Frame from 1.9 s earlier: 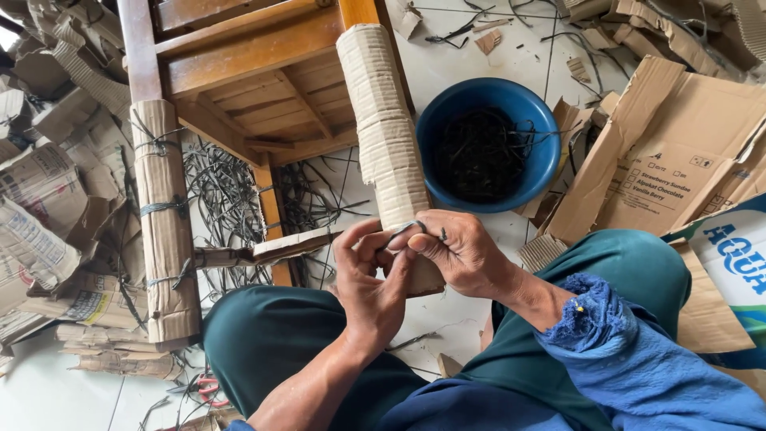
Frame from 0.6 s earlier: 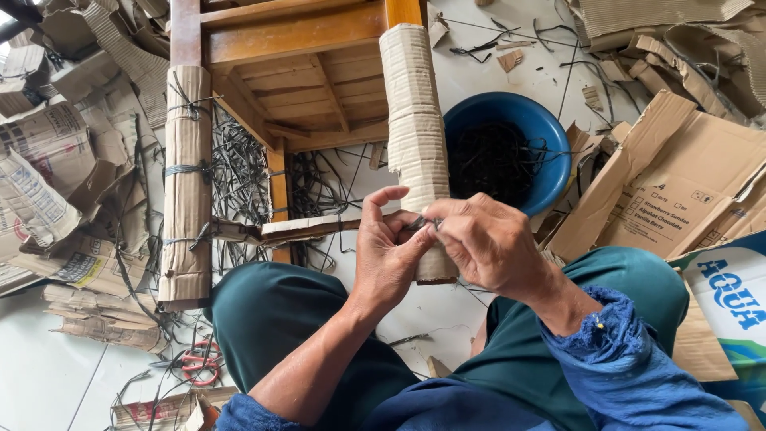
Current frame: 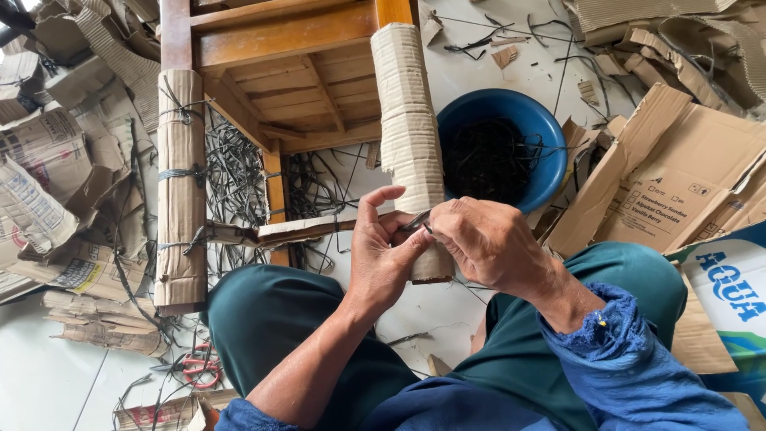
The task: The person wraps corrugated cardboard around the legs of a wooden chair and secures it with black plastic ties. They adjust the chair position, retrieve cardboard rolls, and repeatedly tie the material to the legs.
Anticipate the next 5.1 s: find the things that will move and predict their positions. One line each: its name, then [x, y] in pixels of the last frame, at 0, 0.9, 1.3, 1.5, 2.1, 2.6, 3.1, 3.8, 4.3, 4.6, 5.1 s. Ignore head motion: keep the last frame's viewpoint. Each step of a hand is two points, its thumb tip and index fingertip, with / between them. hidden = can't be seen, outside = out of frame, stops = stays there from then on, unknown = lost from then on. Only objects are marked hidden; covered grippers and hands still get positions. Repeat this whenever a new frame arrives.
black plastic tie: [418, 221] [428, 224] [431, 225] [433, 222] [438, 208] [431, 239] [437, 238] [446, 256] [428, 231] [415, 219] [421, 213]
left hand: [436, 232]/[403, 191] [429, 237]/[409, 212] [439, 239]/[437, 238] [437, 238]/[435, 236] [428, 242]/[432, 244] [399, 251]/[395, 258] [411, 230]/[419, 247] [445, 251]/[449, 241] [432, 240]/[436, 240] [432, 228]/[420, 216] [427, 249]/[402, 193]
right hand: [427, 231]/[433, 241] [436, 226]/[444, 234] [436, 227]/[443, 250] [436, 222]/[440, 248] [445, 223]/[449, 230] [467, 228]/[472, 245] [456, 200]/[467, 233] [452, 263]/[451, 276] [449, 219]/[447, 228] [438, 242]/[435, 226] [434, 228]/[431, 225]

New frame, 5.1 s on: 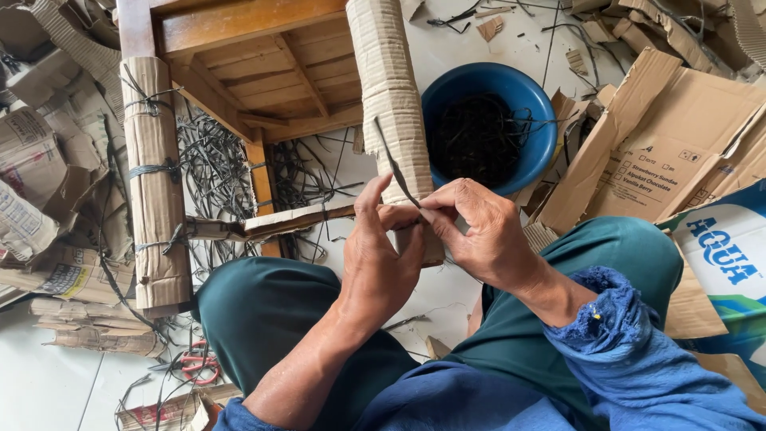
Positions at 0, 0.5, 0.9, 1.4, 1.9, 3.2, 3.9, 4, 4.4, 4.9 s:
black plastic tie: [409, 195] [410, 200] [415, 210] [423, 215] stops
black plastic tie: hidden hidden hidden hidden hidden [526, 110] [526, 110] [526, 110] [523, 119] [508, 54]
left hand: [418, 232]/[388, 175] [414, 223]/[398, 189] [423, 230]/[425, 222] [419, 229]/[417, 229] [410, 243]/[399, 251] [385, 9]/[391, 40] [363, 13]/[398, 42] [364, 9]/[400, 42] [368, 7]/[397, 45] [436, 27]/outside
right hand: [424, 209]/[421, 206] [425, 214]/[429, 221] [429, 202]/[434, 227] [428, 203]/[435, 217] [433, 193]/[449, 212] [379, 83]/[396, 35] [499, 58]/[494, 39] [535, 82]/[546, 53] [550, 122]/[556, 129] [546, 48]/[530, 71]

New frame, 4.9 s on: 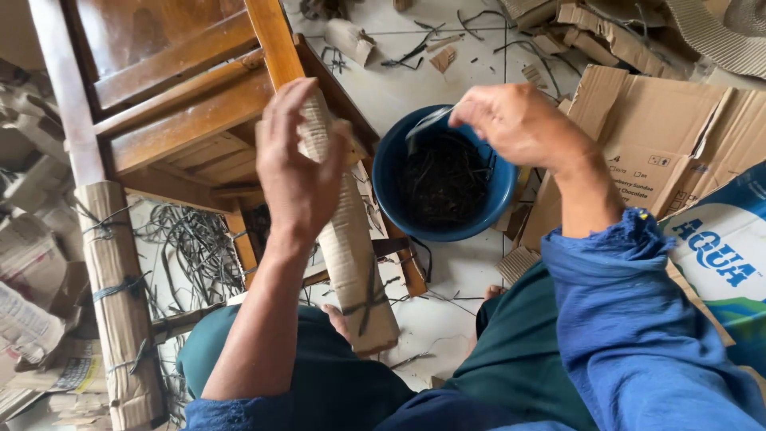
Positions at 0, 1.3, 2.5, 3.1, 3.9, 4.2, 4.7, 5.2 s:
black plastic tie: [429, 121] [313, 124] [288, 84] [328, 97] [291, 66] [320, 78] [317, 85] [317, 104]
left hand: [341, 124]/[310, 81] [249, 113]/[270, 129] [290, 95]/[285, 116] [315, 113]/[314, 106] [287, 73]/[290, 72] [316, 90]/[320, 84] [321, 95]/[335, 105] [315, 95]/[325, 110]
right hand: [462, 112]/[455, 131] [356, 110]/[361, 131] [299, 122]/[298, 134] [308, 85]/[312, 104] [294, 95]/[296, 95] [315, 97]/[334, 92] [313, 84]/[316, 88] [305, 107]/[299, 82]

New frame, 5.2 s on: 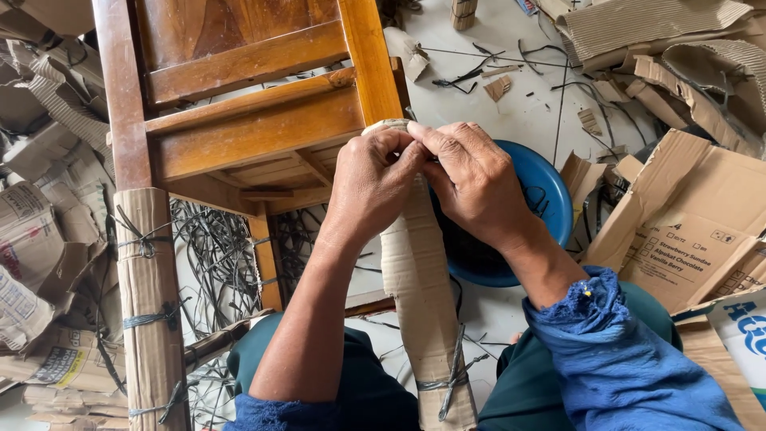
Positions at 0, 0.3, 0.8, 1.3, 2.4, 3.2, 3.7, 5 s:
black plastic tie: [425, 153] [422, 146] [422, 145] [424, 149] [424, 165] [421, 164] [411, 162] [446, 133]
left hand: [425, 143]/[429, 159] [420, 158]/[425, 149] [417, 178]/[422, 161] [415, 156]/[409, 164] [398, 165]/[391, 170] [412, 151]/[408, 158] [393, 151]/[397, 155] [428, 161]/[433, 156]
right hand: [413, 155]/[414, 129] [423, 145]/[414, 131] [433, 131]/[425, 148] [436, 139]/[435, 140] [453, 131]/[453, 165] [430, 152]/[445, 188] [423, 151]/[438, 186] [482, 122]/[465, 95]

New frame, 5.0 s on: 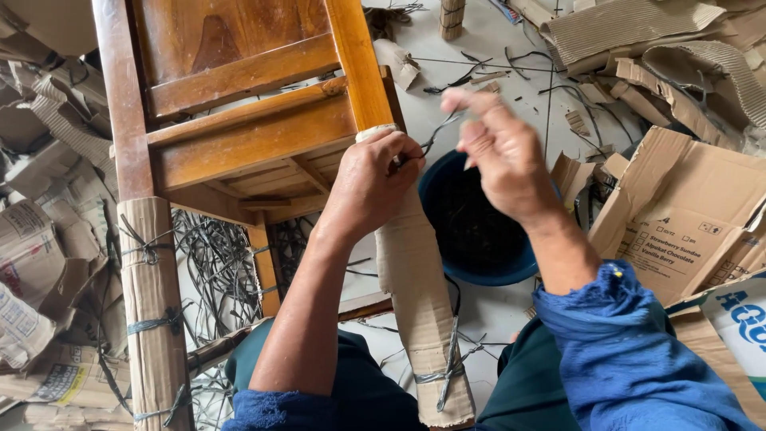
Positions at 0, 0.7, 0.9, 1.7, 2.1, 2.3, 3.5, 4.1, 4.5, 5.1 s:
black plastic tie: [433, 135] [425, 134] [406, 138] [399, 138] [397, 140] [404, 150] [406, 154] [403, 161] stops
left hand: [417, 163]/[422, 158] [412, 160]/[419, 157] [407, 155]/[407, 155] [400, 149]/[391, 130] [399, 167]/[386, 123] [398, 166]/[390, 121] [403, 166]/[398, 168] [384, 179]/[381, 174] [379, 181]/[376, 174] [382, 185]/[360, 169]
right hand: [465, 123]/[448, 98] [425, 142]/[422, 160] [416, 142]/[417, 147] [405, 156]/[407, 144] [406, 155]/[408, 155] [405, 155]/[413, 159] [405, 153]/[407, 161] [414, 152]/[414, 165] [441, 153]/[439, 150] [528, 209]/[525, 202]

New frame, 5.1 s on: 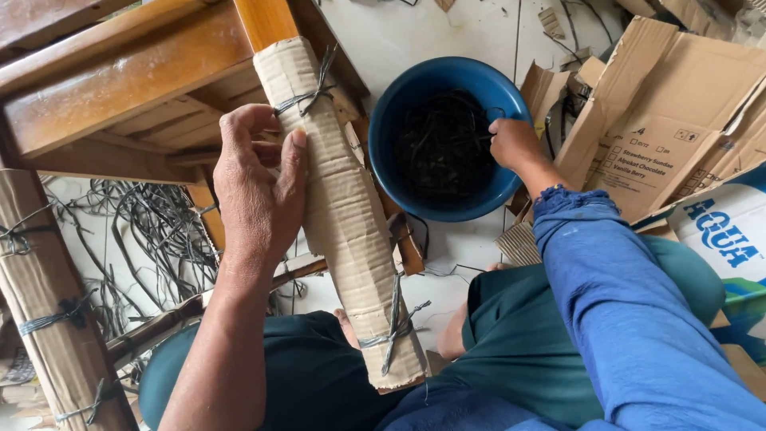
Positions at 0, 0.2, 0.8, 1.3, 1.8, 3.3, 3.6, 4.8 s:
black plastic tie: [488, 122] [495, 118] [485, 103] [490, 116] [497, 112] hidden hidden hidden
black plastic tie: hidden hidden hidden hidden hidden [444, 103] [422, 132] [390, 123]
left hand: [297, 130]/[267, 111] [292, 131]/[264, 110] [299, 103]/[271, 107] [301, 106]/[273, 124] [303, 112]/[275, 116] [412, 146]/[375, 66] [394, 151]/[394, 153] [358, 128]/[352, 131]
right hand: [497, 136]/[494, 128] [490, 147]/[490, 136] [485, 89]/[484, 92] [492, 100]/[501, 115] [419, 150]/[427, 149] [502, 89]/[517, 132] [460, 111]/[473, 147] [416, 100]/[414, 144]

